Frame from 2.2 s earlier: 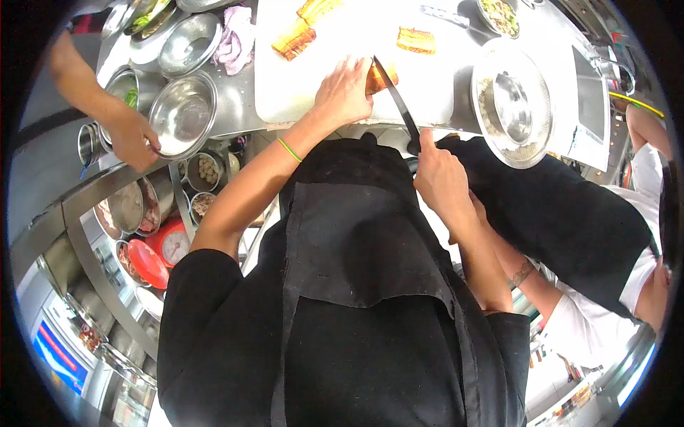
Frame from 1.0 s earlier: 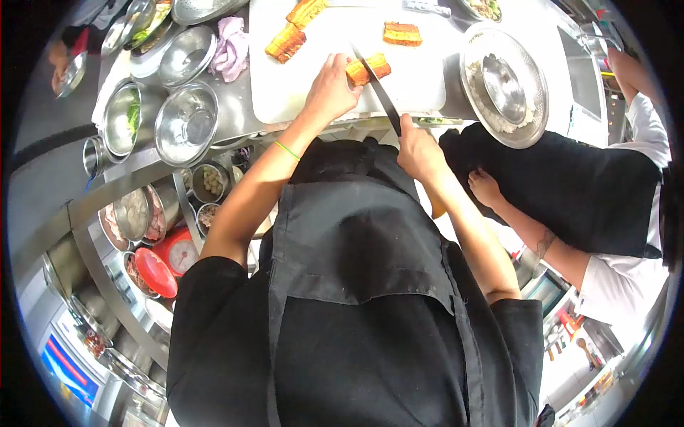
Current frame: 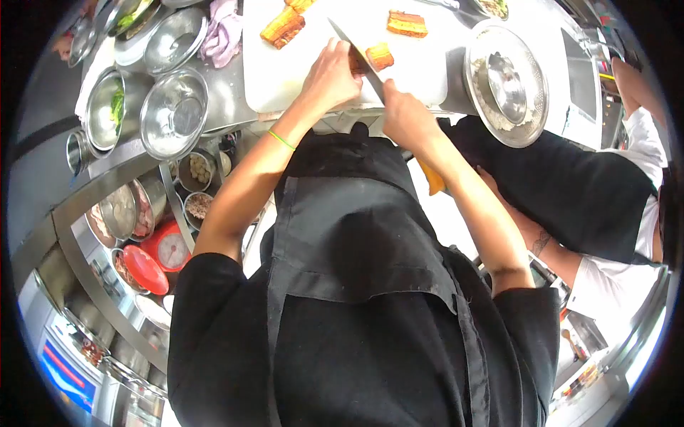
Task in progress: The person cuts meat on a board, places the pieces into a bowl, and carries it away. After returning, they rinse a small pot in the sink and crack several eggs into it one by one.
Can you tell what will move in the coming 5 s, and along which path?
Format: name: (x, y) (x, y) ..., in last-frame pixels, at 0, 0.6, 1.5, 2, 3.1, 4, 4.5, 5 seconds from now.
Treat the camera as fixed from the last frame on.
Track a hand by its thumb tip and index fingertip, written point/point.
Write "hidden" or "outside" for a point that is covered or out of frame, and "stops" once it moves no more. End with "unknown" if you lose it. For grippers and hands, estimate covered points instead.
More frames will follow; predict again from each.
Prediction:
long knife with orange handle: (379, 90) (415, 104) (405, 103) (464, 98) (479, 135) (420, 105) (418, 102) (408, 90)
piece of fried pork belly: (371, 60) (369, 61) (382, 59) (384, 57) (308, 46) stops
piece of fried pork belly: (407, 25) (407, 25) (407, 25) (407, 25) (404, 52) (410, 66) (405, 65) (403, 64)
left hand: (355, 69)/(348, 51) (362, 68)/(351, 47) (376, 57)/(372, 51) (387, 62)/(384, 49) (392, 51)/(401, 40) (393, 72)/(398, 51) (389, 57)/(390, 43) (390, 59)/(390, 49)
right hand: (393, 110)/(391, 92) (421, 124)/(426, 109) (415, 123)/(414, 104) (462, 114)/(468, 93) (474, 152)/(478, 146) (426, 130)/(429, 114) (430, 125)/(430, 112) (413, 112)/(420, 98)

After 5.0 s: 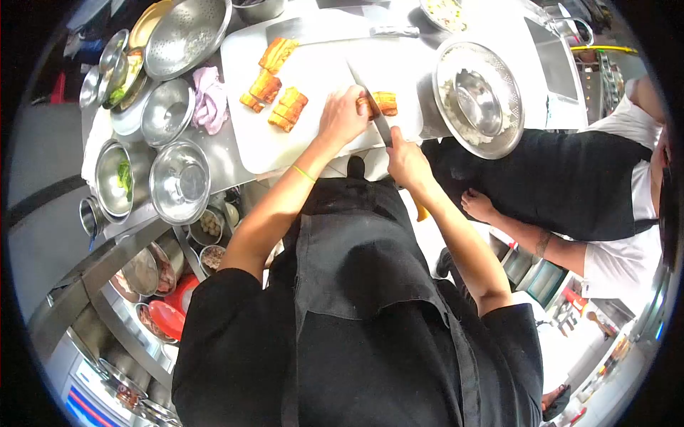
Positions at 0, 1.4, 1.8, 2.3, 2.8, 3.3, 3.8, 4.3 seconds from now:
long knife with orange handle: (385, 130) (453, 140) (445, 135) (457, 145) (463, 147) (432, 148) (410, 123) (425, 157)
piece of fried pork belly: (377, 105) (388, 107) (341, 96) (330, 106) stops
piece of fried pork belly: (278, 54) (278, 54) (278, 54) (352, 45) (384, 88) (401, 108) stops
left hand: (363, 105)/(361, 95) (398, 116)/(400, 92) (346, 93)/(340, 82) (359, 55)/(337, 32) (379, 84)/(396, 74) (394, 116)/(394, 93) (389, 119)/(388, 99) (384, 115)/(380, 100)
right hand: (393, 150)/(397, 135) (449, 156)/(456, 145) (446, 159)/(448, 145) (457, 169)/(458, 154) (467, 165)/(471, 152) (443, 164)/(442, 148) (416, 134)/(417, 125) (437, 181)/(437, 163)

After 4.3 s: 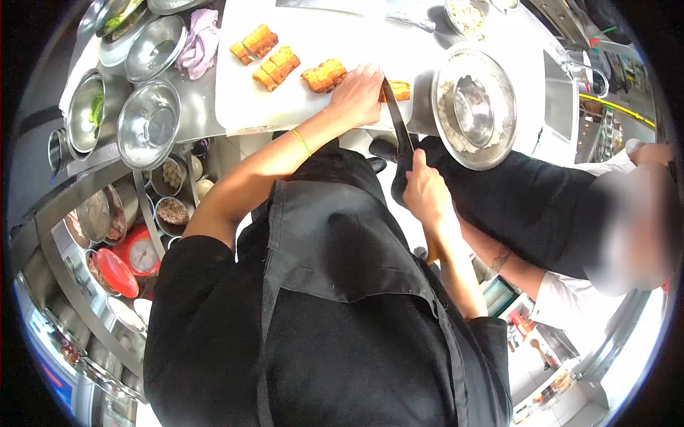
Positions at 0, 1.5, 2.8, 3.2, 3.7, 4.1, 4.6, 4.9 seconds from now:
long knife with orange handle: (406, 149) hidden outside stops
piece of fried pork belly: (324, 76) (324, 76) (324, 76) (328, 81) (286, 71) stops
piece of fried pork belly: (392, 91) (405, 92) (351, 77) (324, 74) (279, 62) stops
left hand: (375, 97)/(375, 81) (403, 98)/(406, 84) (349, 92)/(339, 57) (311, 89)/(299, 82) (276, 79)/(267, 82) (289, 163)/(294, 153) (270, 171)/(277, 156) (256, 189)/(263, 173)
right hand: (413, 176)/(417, 158) (424, 57)/(425, 39) (374, 77)/(372, 52) (350, 68)/(349, 51) (303, 50)/(302, 32) (379, 212)/(370, 193) unknown

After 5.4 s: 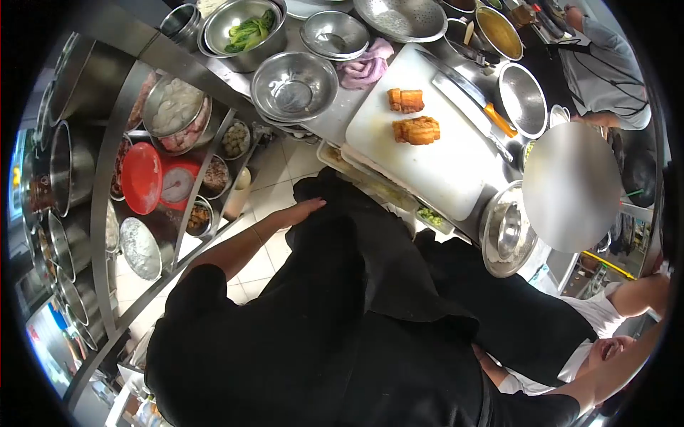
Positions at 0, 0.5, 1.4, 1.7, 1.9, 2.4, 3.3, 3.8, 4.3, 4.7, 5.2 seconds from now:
piece of fried pork belly: (413, 132) (413, 132) (416, 133) (414, 102) (413, 100) (487, 157) (475, 188) (376, 339) (215, 403) (176, 385) hidden
piece of fried pork belly: (421, 137) (421, 137) (420, 140) (416, 107) (415, 105) (478, 171) (457, 191) (366, 331) (210, 399) (172, 384) hidden
piece of fried pork belly: (420, 128) (420, 128) (418, 125) (414, 94) (413, 93) (481, 165) (464, 189) (371, 335) (213, 402) (175, 386) hidden
piece of fried pork belly: (405, 100) (405, 100) (405, 100) (405, 100) (407, 108) (491, 149) (483, 186) (380, 341) (219, 404) (180, 385) hidden
white square bowl: hidden (526, 250) (456, 173) (456, 173) (456, 173) (456, 173) (446, 173) (363, 306) (209, 393) (174, 380) hidden
left hand: (319, 198)/(323, 194) (368, 165)/(367, 170) (414, 133)/(402, 131) (410, 96)/(394, 96) (408, 93)/(395, 93) (476, 163)/(483, 134) (457, 176)/(470, 172) (371, 343)/(388, 339) (411, 301)/(411, 300) (423, 309)/(421, 306) (335, 309)/(336, 294)
right hand: (431, 296)/(433, 294) (480, 269)/(489, 255) (434, 125)/(429, 114) (434, 92)/(429, 84) (433, 92)/(432, 84) (491, 174)/(519, 158) (404, 267)/(408, 262) (342, 353)/(355, 355) (210, 398)/(210, 399) (177, 381)/(175, 380) (240, 373)/(239, 368)

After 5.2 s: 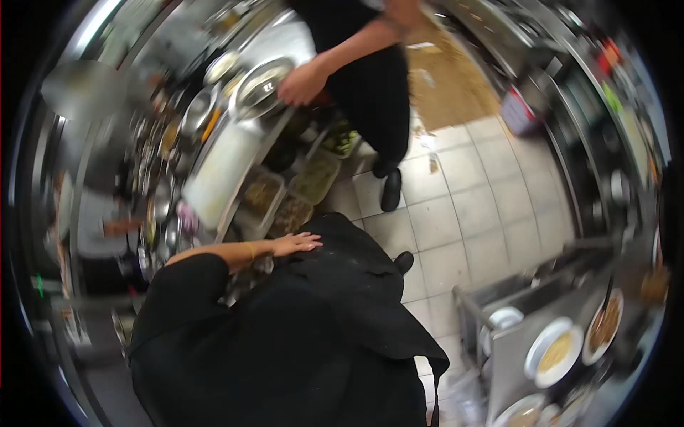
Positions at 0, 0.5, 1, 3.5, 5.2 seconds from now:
left hand: (312, 245)/(320, 242) (273, 261)/(284, 258) (275, 279)/(282, 279) unknown
right hand: (486, 374)/(485, 373) (347, 233)/(352, 241) (223, 225)/(229, 227) unknown

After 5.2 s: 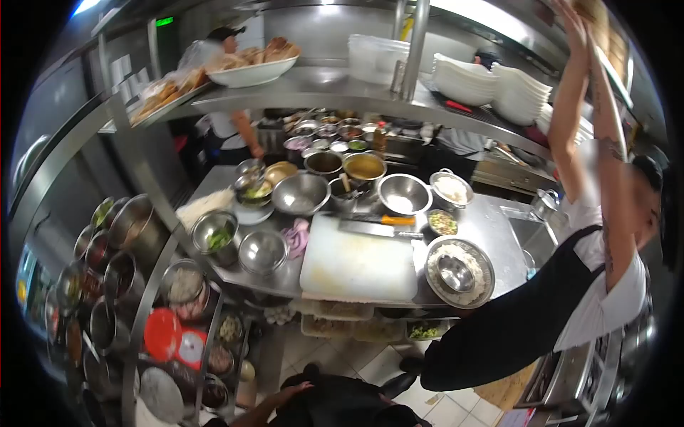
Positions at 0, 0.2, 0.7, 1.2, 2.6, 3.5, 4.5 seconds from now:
left hand: (313, 384)/(318, 382) (307, 407)/(311, 408) outside outside outside/(270, 426) outside/(290, 426) (317, 409)/(321, 404)

